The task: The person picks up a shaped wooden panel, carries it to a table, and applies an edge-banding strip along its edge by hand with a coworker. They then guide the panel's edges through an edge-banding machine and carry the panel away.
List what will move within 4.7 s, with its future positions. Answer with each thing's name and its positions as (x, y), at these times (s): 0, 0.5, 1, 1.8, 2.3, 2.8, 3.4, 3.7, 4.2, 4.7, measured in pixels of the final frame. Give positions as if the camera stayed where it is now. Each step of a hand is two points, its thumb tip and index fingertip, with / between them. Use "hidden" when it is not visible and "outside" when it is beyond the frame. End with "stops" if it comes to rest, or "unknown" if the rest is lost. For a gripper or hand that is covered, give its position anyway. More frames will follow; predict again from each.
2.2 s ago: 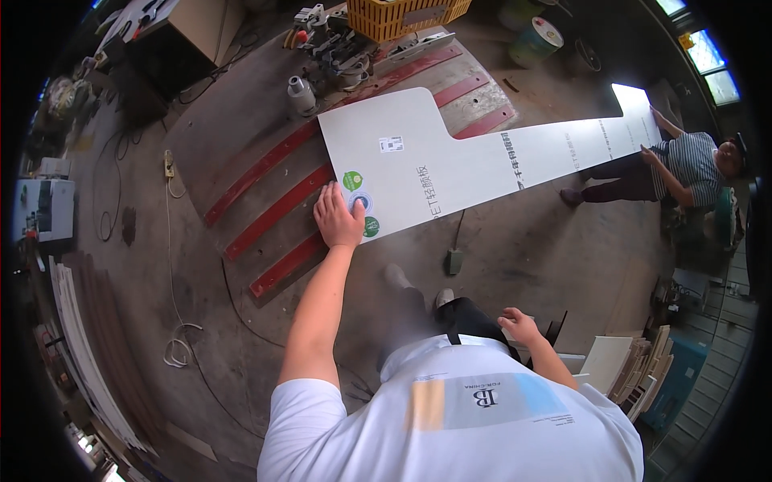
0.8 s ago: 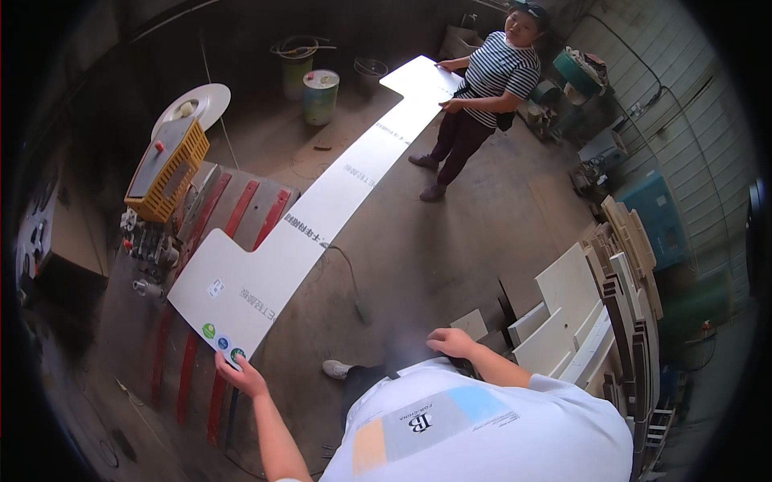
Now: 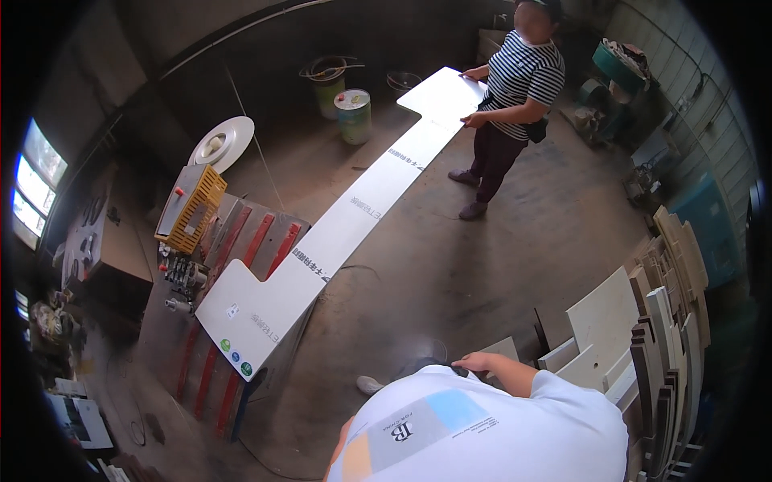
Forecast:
left hand: (360, 417)/(360, 416) (339, 423)/(339, 423) (333, 418)/(335, 418) (290, 391)/(288, 388) (231, 344)/(217, 335) (234, 343)/(220, 334) stops
right hand: (451, 365)/(458, 368) (451, 385)/(455, 395) (450, 394)/(460, 401) (395, 311)/(400, 312) (342, 262)/(356, 272) (349, 259)/(363, 271) (350, 260)/(359, 272) (351, 258)/(361, 270) (355, 262)/(361, 275) (357, 248)/(363, 253)

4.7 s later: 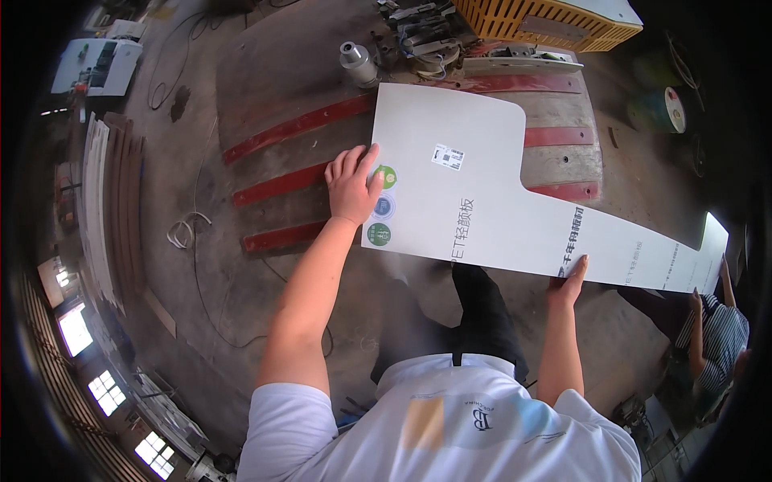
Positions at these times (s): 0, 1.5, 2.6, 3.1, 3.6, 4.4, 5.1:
left hand: (379, 175)/(376, 148) (414, 170)/(400, 138) (418, 187)/(410, 156) (432, 261)/(423, 194) (426, 254)/(430, 205) unknown
right hand: (587, 256)/(576, 250) (595, 257)/(588, 244) (608, 256)/(603, 244) (608, 257)/(602, 245) stops

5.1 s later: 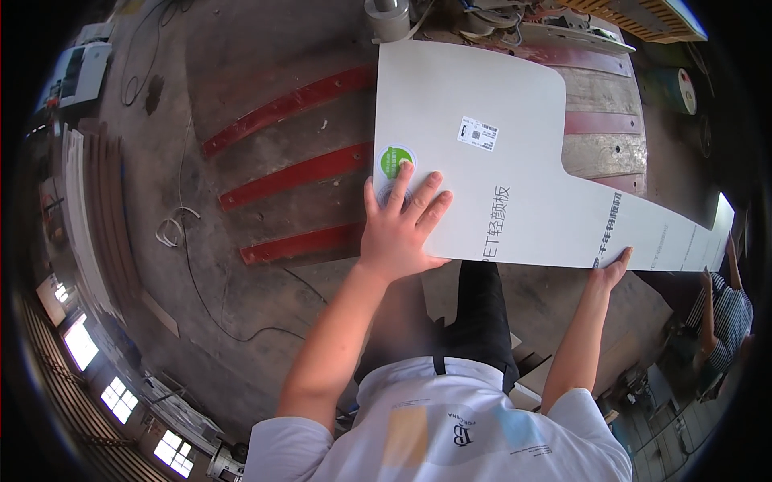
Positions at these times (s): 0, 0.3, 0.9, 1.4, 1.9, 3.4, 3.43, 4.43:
left hand: (446, 251)/(448, 194) (445, 252)/(444, 198) (437, 245)/(435, 200) (426, 248)/(424, 196) (426, 246)/(421, 190) (436, 246)/(424, 188) stops
right hand: (629, 245)/(622, 232) (627, 248)/(619, 234) (625, 251)/(611, 241) (568, 208)/(576, 186) (486, 153)/(524, 108) (525, 134)/(539, 106) (546, 129)/(555, 108) (527, 122)/(533, 128)

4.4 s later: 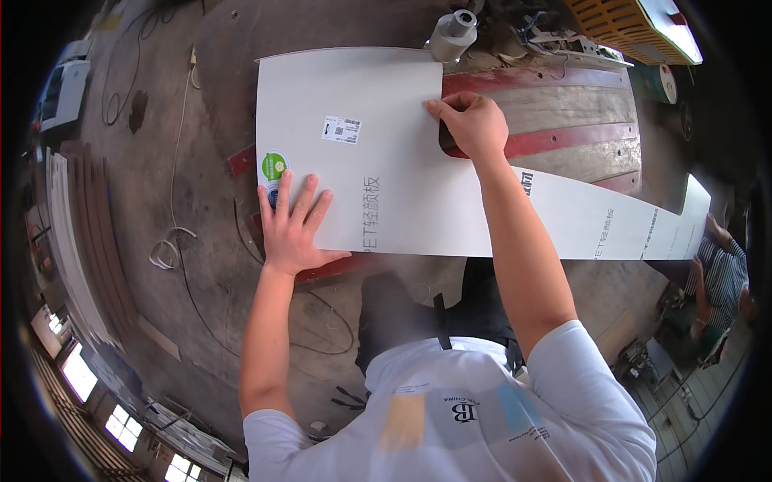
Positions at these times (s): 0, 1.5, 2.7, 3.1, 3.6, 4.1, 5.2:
long white U-shaped wooden panel: (606, 225) (614, 197) (608, 208) (609, 235) (605, 260) (597, 253) (574, 248)
right hand: (430, 106)/(445, 112) (493, 242)/(524, 182) (489, 251)/(525, 194) (478, 255)/(516, 198) (464, 261)/(506, 205) (461, 258)/(491, 204) (564, 276)/(597, 239)

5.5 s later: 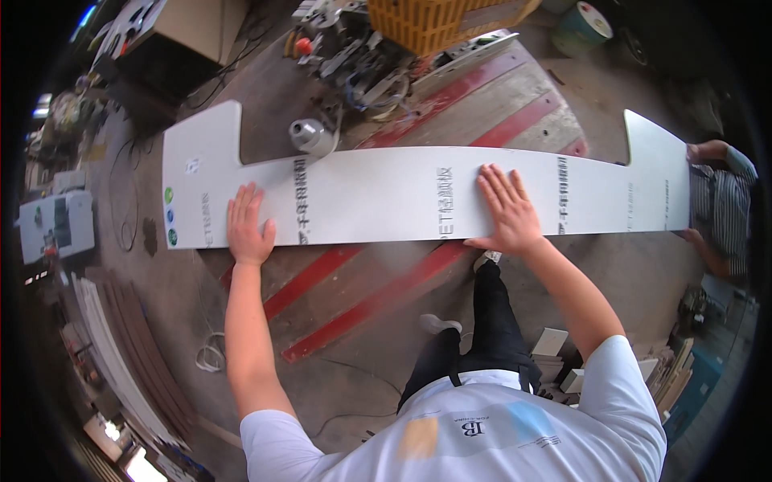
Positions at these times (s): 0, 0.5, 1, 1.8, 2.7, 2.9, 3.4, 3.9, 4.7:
long white U-shaped wooden panel: (445, 194) (416, 198) (390, 199) (381, 197) (349, 201) (340, 202) (331, 203) (313, 204) (291, 205)
left hand: (270, 219)/(261, 191) (250, 221)/(240, 192) (244, 227)/(231, 206) (359, 204)/(345, 182) (323, 210)/(308, 187) (315, 211)/(302, 189) (311, 210)/(298, 187) (296, 209)/(285, 189) (273, 209)/(265, 188)
right hand: (470, 240)/(484, 175) (449, 244)/(461, 178) (427, 245)/(436, 180) (538, 239)/(554, 182) (515, 247)/(532, 185) (510, 247)/(526, 183) (504, 244)/(518, 180) (488, 249)/(503, 185) (460, 253)/(479, 188)

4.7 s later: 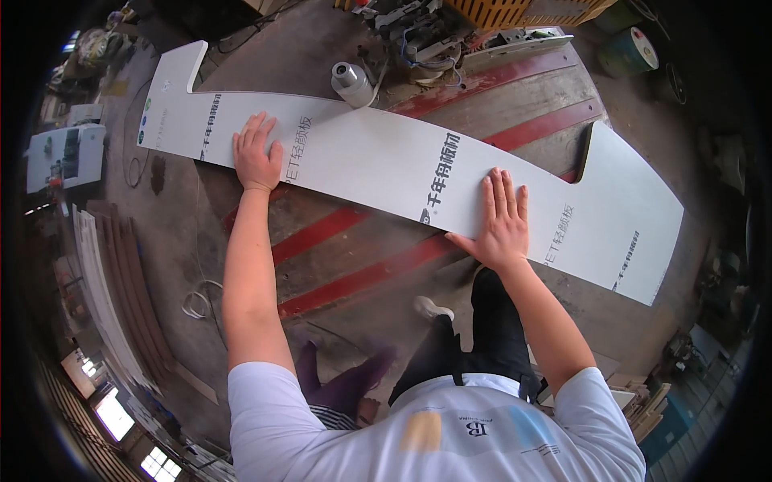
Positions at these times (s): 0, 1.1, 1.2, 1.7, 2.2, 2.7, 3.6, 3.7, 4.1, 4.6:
long white U-shaped wooden panel: (298, 142) (284, 136) (291, 138) (287, 139) (297, 139) (312, 143) (292, 134) stops
left hand: (277, 142)/(274, 119) (390, 162)/(369, 139) (393, 163)/(373, 141) (387, 161)/(366, 138) (380, 163)/(361, 142) (432, 177)/(417, 156) (455, 185)/(443, 165) (451, 184)/(441, 165) (439, 184)/(432, 164) (430, 180)/(422, 162)
right hand: (454, 235)/(492, 178) (541, 257)/(566, 206) (545, 262)/(570, 210) (539, 258)/(566, 204) (533, 262)/(557, 209) (522, 259)/(545, 201) (551, 236)/(565, 198) (543, 233)/(558, 194) (525, 235)/(539, 193) unknown

